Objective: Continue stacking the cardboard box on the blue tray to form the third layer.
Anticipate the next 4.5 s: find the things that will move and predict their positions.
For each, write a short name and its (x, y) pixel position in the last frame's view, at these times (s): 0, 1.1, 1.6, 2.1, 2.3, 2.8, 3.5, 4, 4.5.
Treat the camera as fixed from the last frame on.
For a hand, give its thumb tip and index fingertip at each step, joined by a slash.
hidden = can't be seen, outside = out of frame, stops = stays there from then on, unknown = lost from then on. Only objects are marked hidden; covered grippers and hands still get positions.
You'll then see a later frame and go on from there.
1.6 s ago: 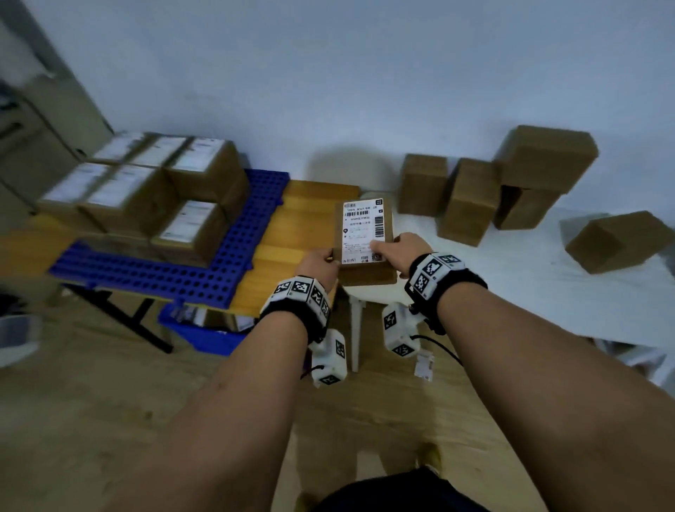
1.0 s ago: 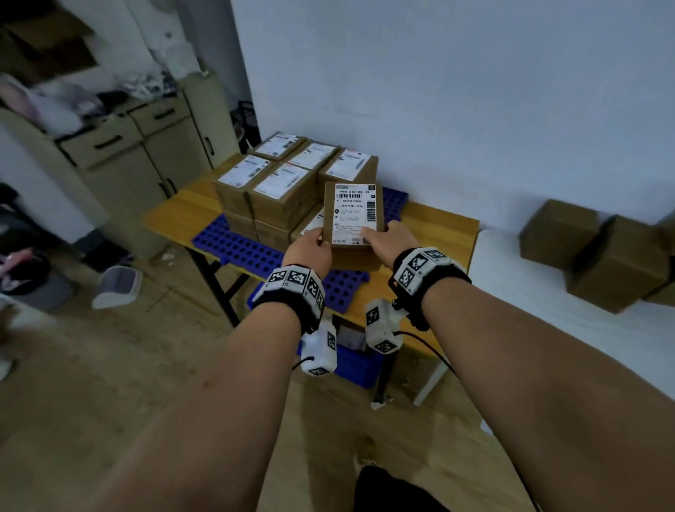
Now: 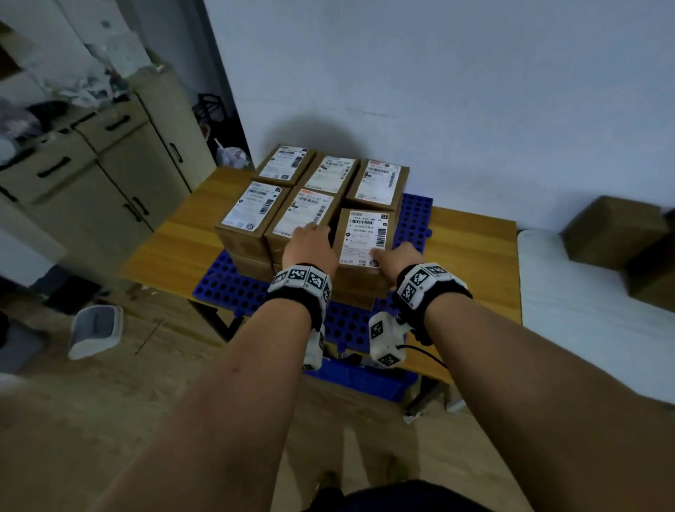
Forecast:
cardboard box with white shipping label: (655, 277) (655, 277) (655, 277) (655, 277) (655, 277) outside (660, 294) (617, 328) (615, 313)
left hand: (321, 243)/(326, 226) (325, 237)/(322, 228) (379, 234)/(384, 220) (551, 258)/(555, 245) (624, 273)/(623, 260) outside (674, 285)/(671, 286) (615, 317)/(604, 322) (631, 314)/(610, 315)
right hand: (369, 250)/(392, 257) (361, 241)/(377, 258) (448, 245)/(462, 257) (625, 285)/(626, 289) outside outside outside outside (673, 306)/(664, 328)

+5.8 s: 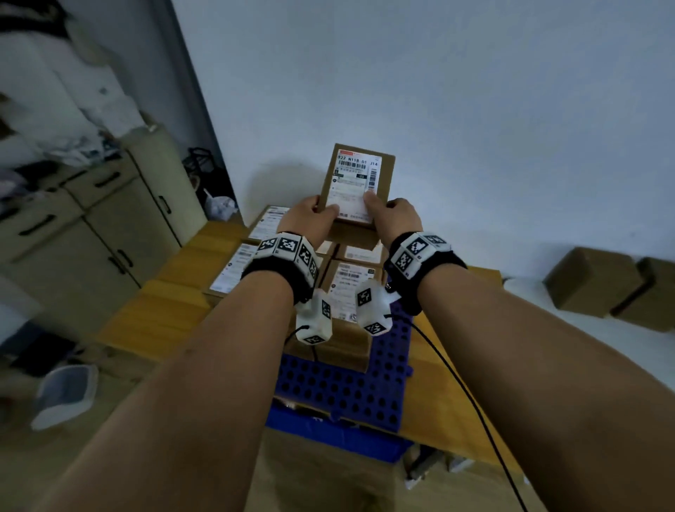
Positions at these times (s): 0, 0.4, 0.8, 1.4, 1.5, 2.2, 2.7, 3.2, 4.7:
cardboard box with white shipping label: (355, 192) (304, 188) (270, 186) (266, 199) stops
left hand: (337, 202)/(335, 202) (284, 195)/(282, 198) (251, 188)/(244, 199) (242, 195)/(245, 217) (243, 194)/(247, 218) (247, 198)/(250, 217) (245, 187)/(238, 185) (388, 215)/(385, 202) (623, 288)/(603, 268)
right hand: (369, 191)/(377, 213) (312, 189)/(323, 209) (275, 186)/(285, 205) (261, 193)/(284, 216) (261, 192)/(283, 215) (269, 198)/(280, 219) (292, 190)/(302, 215) (424, 235)/(436, 248) outside

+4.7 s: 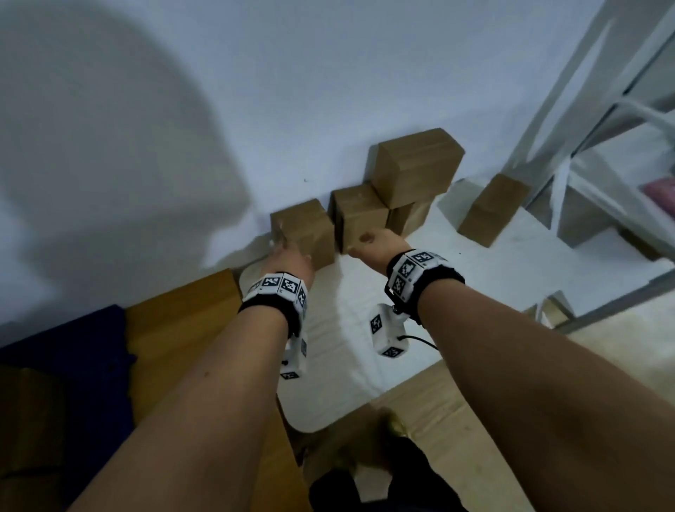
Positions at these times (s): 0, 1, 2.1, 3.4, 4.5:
cardboard box with white shipping label: (305, 231) (312, 274) (210, 281) outside outside
left hand: (307, 256)/(288, 237) (303, 304)/(294, 295) (209, 338)/(188, 329) outside outside
right hand: (347, 249)/(361, 242) (335, 236)/(349, 269) (232, 274)/(255, 276) outside outside

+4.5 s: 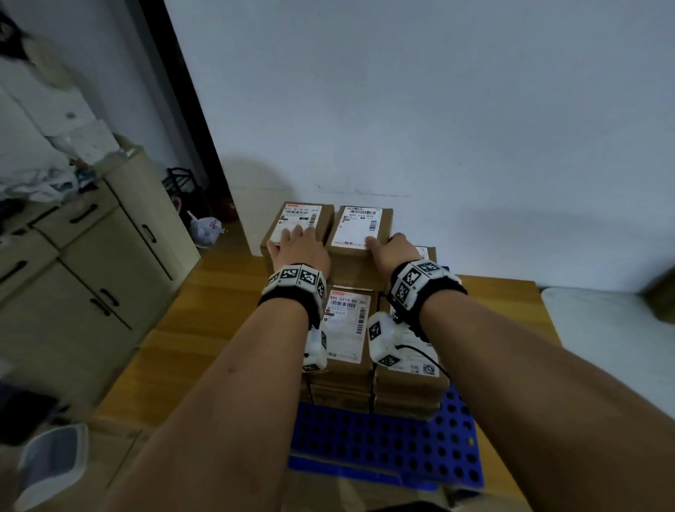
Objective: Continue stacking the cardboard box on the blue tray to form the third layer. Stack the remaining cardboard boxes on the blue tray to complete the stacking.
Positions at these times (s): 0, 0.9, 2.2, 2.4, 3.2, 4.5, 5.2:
cardboard box with white shipping label: (359, 236) (357, 236) hidden hidden hidden (340, 240) (340, 240)
left hand: (316, 241)/(310, 227) (320, 240)/(310, 223) outside outside outside outside outside/(664, 418)
right hand: (370, 236)/(390, 243) (376, 231)/(389, 240) outside outside outside outside outside

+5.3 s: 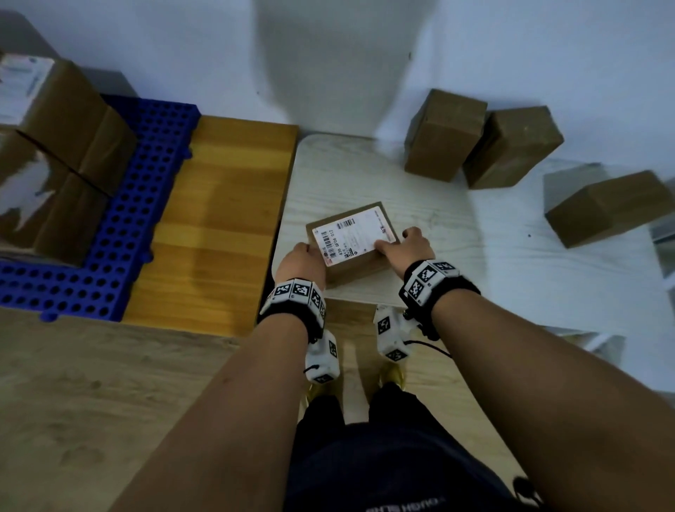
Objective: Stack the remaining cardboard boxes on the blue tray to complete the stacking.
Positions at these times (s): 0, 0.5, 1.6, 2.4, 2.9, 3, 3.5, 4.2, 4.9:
cardboard box with white shipping label: (353, 241) (362, 243) (245, 151) outside outside outside (20, 50) (24, 52) (38, 52)
left hand: (312, 245)/(308, 253) (340, 244)/(320, 228) (241, 184)/(225, 186) outside outside outside outside outside outside
right hand: (377, 242)/(404, 235) (358, 231)/(382, 227) (253, 141)/(280, 150) outside/(11, 81) outside outside/(3, 44) outside/(4, 46) outside outside/(7, 47)

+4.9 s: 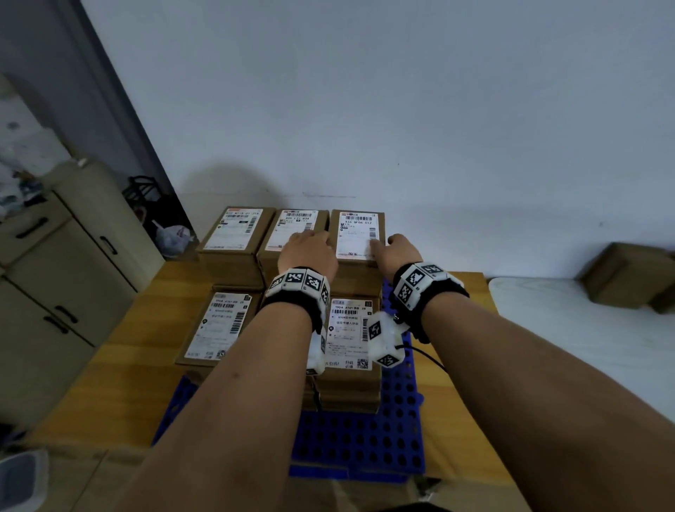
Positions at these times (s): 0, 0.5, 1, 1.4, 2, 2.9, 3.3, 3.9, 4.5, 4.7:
cardboard box with white shipping label: (624, 274) (624, 274) (624, 274) (624, 274) (624, 274) (618, 299) (617, 342) (615, 344) (538, 318) (502, 323)
left hand: (326, 242)/(324, 236) (415, 262)/(422, 241) (558, 306)/(561, 287) (661, 332)/(658, 308) (648, 282)/(636, 266) (656, 307)/(634, 291) (666, 369)/(652, 369) outside/(659, 370) (605, 369)/(582, 367) (567, 395)/(539, 387)
right hand: (376, 238)/(387, 244) (466, 275)/(478, 264) (646, 330)/(648, 317) outside outside outside outside outside (620, 331)/(605, 347) (585, 352)/(575, 369)

